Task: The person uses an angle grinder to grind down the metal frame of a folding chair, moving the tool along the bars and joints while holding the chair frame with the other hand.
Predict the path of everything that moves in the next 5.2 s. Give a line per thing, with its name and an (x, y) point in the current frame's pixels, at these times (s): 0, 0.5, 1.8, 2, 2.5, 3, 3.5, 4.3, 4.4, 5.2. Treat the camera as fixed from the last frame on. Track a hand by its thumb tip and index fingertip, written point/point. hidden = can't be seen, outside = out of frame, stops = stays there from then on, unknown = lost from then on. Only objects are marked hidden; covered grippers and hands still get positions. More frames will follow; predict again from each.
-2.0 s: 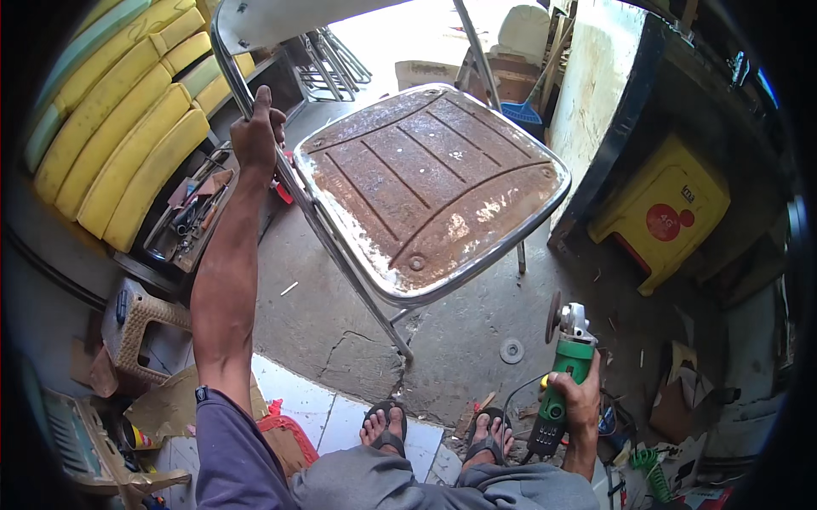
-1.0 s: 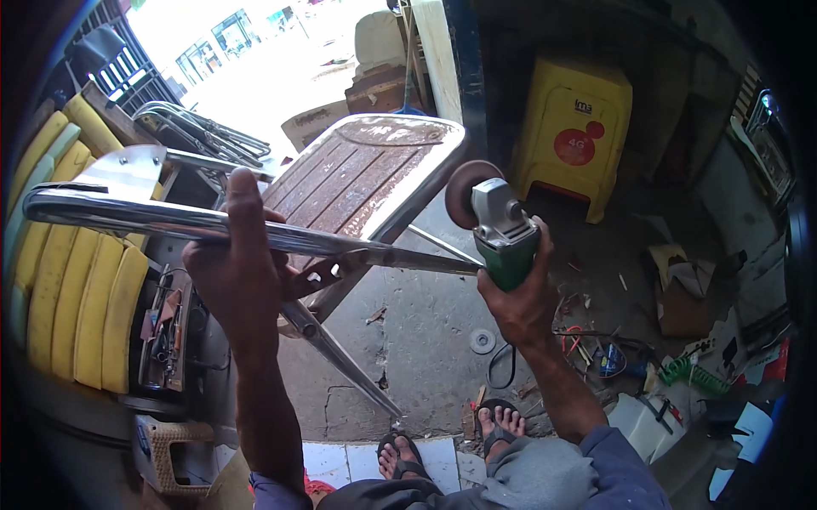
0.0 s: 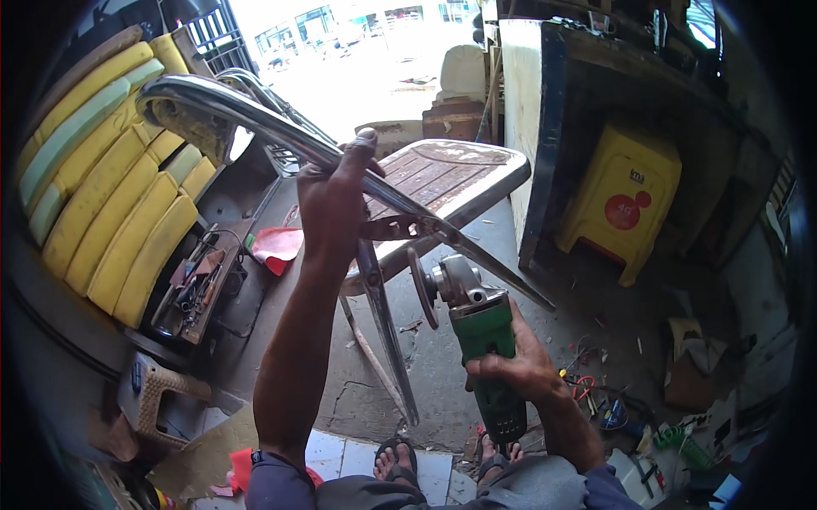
metal folding chair with rusty seat: (428, 185) (412, 185) (421, 190) (424, 191) (426, 198) (439, 199) (444, 205) (429, 191) (430, 188) (415, 180)
green angle grinder: (483, 331) (486, 328) (495, 326) (497, 330) (504, 321) (501, 325) (500, 335) (531, 313) (527, 310) (504, 277)
left hand: (369, 133)/(371, 163) (378, 132)/(389, 176) (401, 140)/(411, 180) (406, 146)/(413, 182) (419, 155)/(424, 174) (428, 166)/(430, 180) (437, 169)/(413, 211) (411, 156)/(402, 190) (407, 154)/(396, 191) (346, 115)/(359, 146)
right hand: (472, 365)/(478, 308) (478, 359)/(480, 311) (477, 362)/(517, 286) (480, 366)/(513, 291) (482, 360)/(518, 288) (476, 359)/(527, 287) (479, 373)/(523, 302) (508, 347)/(563, 290) (506, 343)/(560, 285) (486, 314)/(545, 255)

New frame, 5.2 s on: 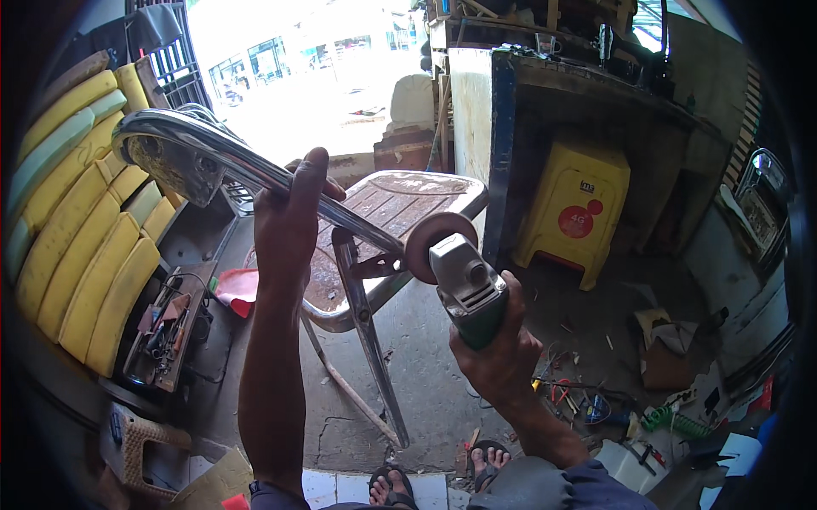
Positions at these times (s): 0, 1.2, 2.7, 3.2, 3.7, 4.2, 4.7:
metal folding chair with rusty seat: (383, 217) (372, 221) (365, 233) (372, 257) (391, 262) (493, 221) (485, 220)
green angle grinder: (472, 300) (473, 309) (481, 330) (524, 339) (574, 360) (497, 366) (493, 355)
left hand: (316, 156)/(328, 187) (327, 154)/(341, 193) (341, 154)/(352, 194) (364, 168)/(372, 207) (505, 215)/(469, 241) (268, 123)/(275, 123) (293, 73)/(277, 55)
right hand: (459, 335)/(510, 275) (473, 346)/(511, 279) (483, 363)/(515, 300) (518, 382)/(560, 294) (545, 384)/(600, 334) (480, 395)/(518, 333) (476, 387)/(513, 330)

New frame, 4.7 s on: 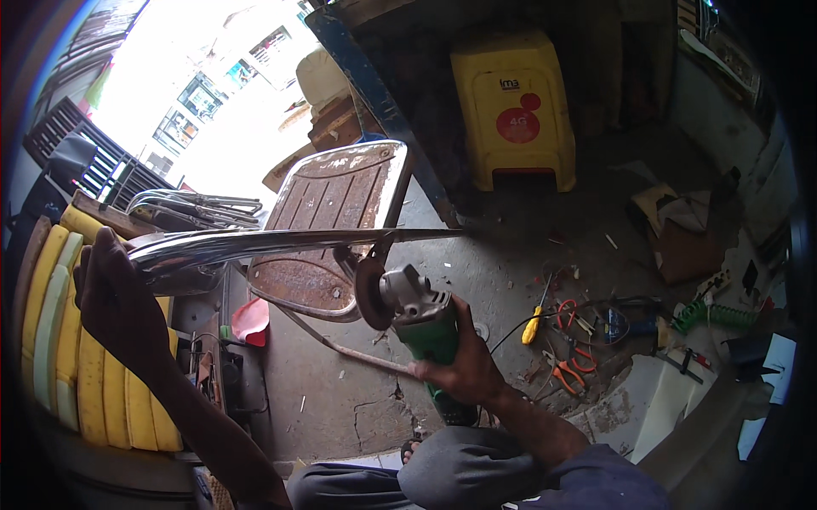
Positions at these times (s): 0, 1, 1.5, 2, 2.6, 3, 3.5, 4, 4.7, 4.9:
metal folding chair with rusty seat: (327, 219) (330, 213) (265, 215) (300, 195) (299, 174) (302, 165) (302, 164) stops
green angle grinder: (426, 331) (419, 326) (434, 309) (507, 281) (513, 264) (511, 275) (529, 287) (558, 284) (533, 305) (528, 314)
left hand: (109, 241)/(102, 224) (99, 224)/(112, 238) (106, 142)/(106, 162) (114, 134)/(114, 149) (128, 99)/(130, 121) (147, 154)/(132, 140) (153, 177)/(153, 176) (295, 191)/(290, 192) (315, 182)/(310, 184) (288, 196)/(279, 193)
right hand: (414, 370)/(445, 295) (407, 371)/(434, 292) (432, 348)/(457, 263) (498, 315)/(506, 262) (509, 294)/(499, 256) (509, 297)/(502, 261) (524, 307)/(520, 276) (553, 301)/(549, 284) (526, 326)/(528, 299) (526, 331)/(530, 302)

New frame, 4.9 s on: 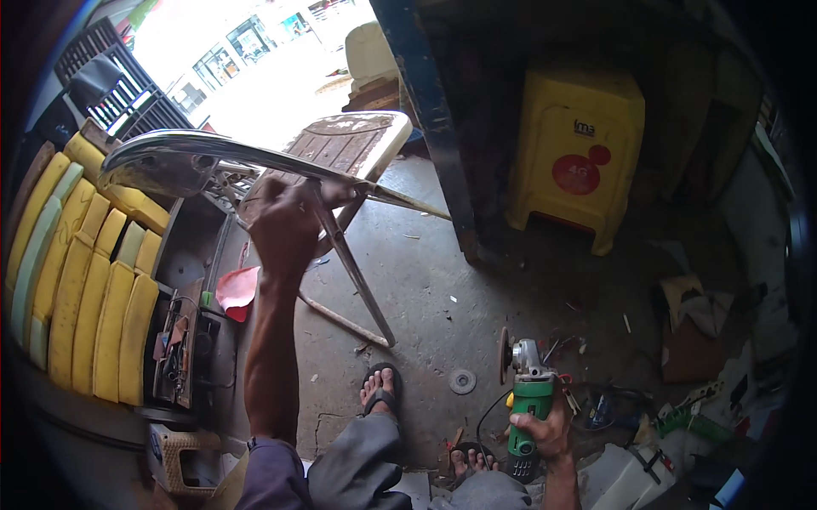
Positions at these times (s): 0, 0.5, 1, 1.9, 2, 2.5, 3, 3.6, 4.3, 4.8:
metal folding chair with rusty seat: (329, 158) (347, 184) (346, 281) (320, 275) (318, 275) (297, 286) (292, 288) (281, 296) (277, 295) (287, 299)
green angle grinder: (530, 395) (522, 389) (451, 392) (461, 352) (426, 371) (396, 369) (397, 349) (397, 343) (383, 345) (423, 359)
left hand: (303, 192)/(295, 185) (253, 180)/(278, 196) (207, 354)/(245, 363) (169, 347)/(190, 369) (167, 348)/(186, 372) (157, 355)/(172, 378) (152, 356)/(170, 375) (145, 369)/(158, 387) (144, 375)/(158, 390) (142, 377)/(155, 393)
right hand: (521, 415)/(536, 381) (510, 406)/(526, 373) (432, 416)/(480, 363) (451, 383)/(484, 334) (431, 397)/(459, 340) (405, 400)/(425, 342) (411, 377)/(419, 328) (406, 370)/(408, 330) (387, 352)/(382, 337) (439, 381)/(427, 334)

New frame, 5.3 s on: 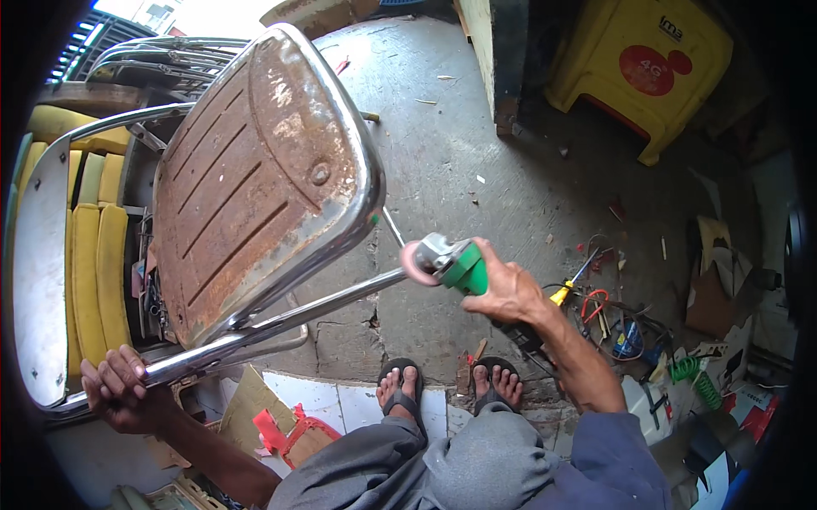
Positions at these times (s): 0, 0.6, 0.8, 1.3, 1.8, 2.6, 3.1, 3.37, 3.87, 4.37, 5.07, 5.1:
metal folding chair with rusty seat: (253, 191) (261, 184) (261, 192) (270, 202) (272, 207) (273, 206) (272, 205) (268, 200) (243, 190) (198, 155) (190, 128) (188, 129)
green angle grinder: (465, 270) (479, 241) (468, 233) (468, 226) (458, 231) (439, 244) (456, 252) (477, 250) (482, 253) (467, 261) (438, 261) (439, 262)
left hand: (87, 378)/(107, 396) (88, 381)/(108, 400) (87, 386)/(105, 402) (87, 390)/(102, 400) (88, 393)/(105, 407) (90, 397)/(107, 409) (89, 394)/(105, 403) (86, 386)/(103, 398) (65, 331)/(78, 352) (41, 244)/(48, 268) (49, 185)/(52, 204) (49, 185)/(52, 203)
right hand: (472, 300)/(482, 239) (486, 271)/(490, 225) (479, 260)/(477, 218) (485, 250)/(481, 208) (485, 254)/(461, 198) (458, 250)/(416, 206) (485, 271)/(451, 213) (496, 276)/(481, 217) (492, 283)/(498, 225) (470, 291)/(499, 231) (431, 294)/(483, 241) (430, 293)/(483, 240)

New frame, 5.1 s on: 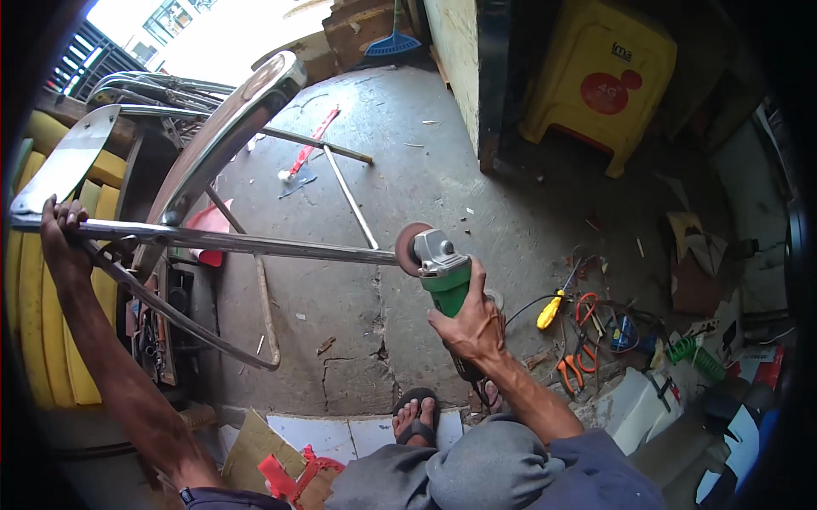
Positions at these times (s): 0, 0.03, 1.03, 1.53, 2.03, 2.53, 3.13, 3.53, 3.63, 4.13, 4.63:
metal folding chair with rusty seat: (204, 159) (202, 161) (202, 155) (196, 145) (189, 143) (183, 147) (171, 160) stops
green angle grinder: (446, 282) (447, 282) (414, 259) (308, 217) (281, 223) (207, 219) (198, 208) (199, 207) (206, 211) (200, 252) (190, 252)
left hand: (56, 191)/(59, 212) (56, 191)/(59, 211) (67, 156)/(72, 169) (73, 144)/(79, 153) (81, 132)/(91, 130) (84, 126)/(98, 122) (84, 121)/(95, 123) (83, 126)/(93, 129) stops
right hand: (443, 313)/(484, 260) (442, 312)/(484, 259) (409, 293)/(452, 229) (317, 266)/(344, 176) (318, 256)/(283, 177) (254, 226)/(175, 195) (250, 229)/(164, 167) (249, 236)/(173, 166) (256, 242)/(178, 173) (238, 258)/(173, 219) (227, 258)/(162, 222)

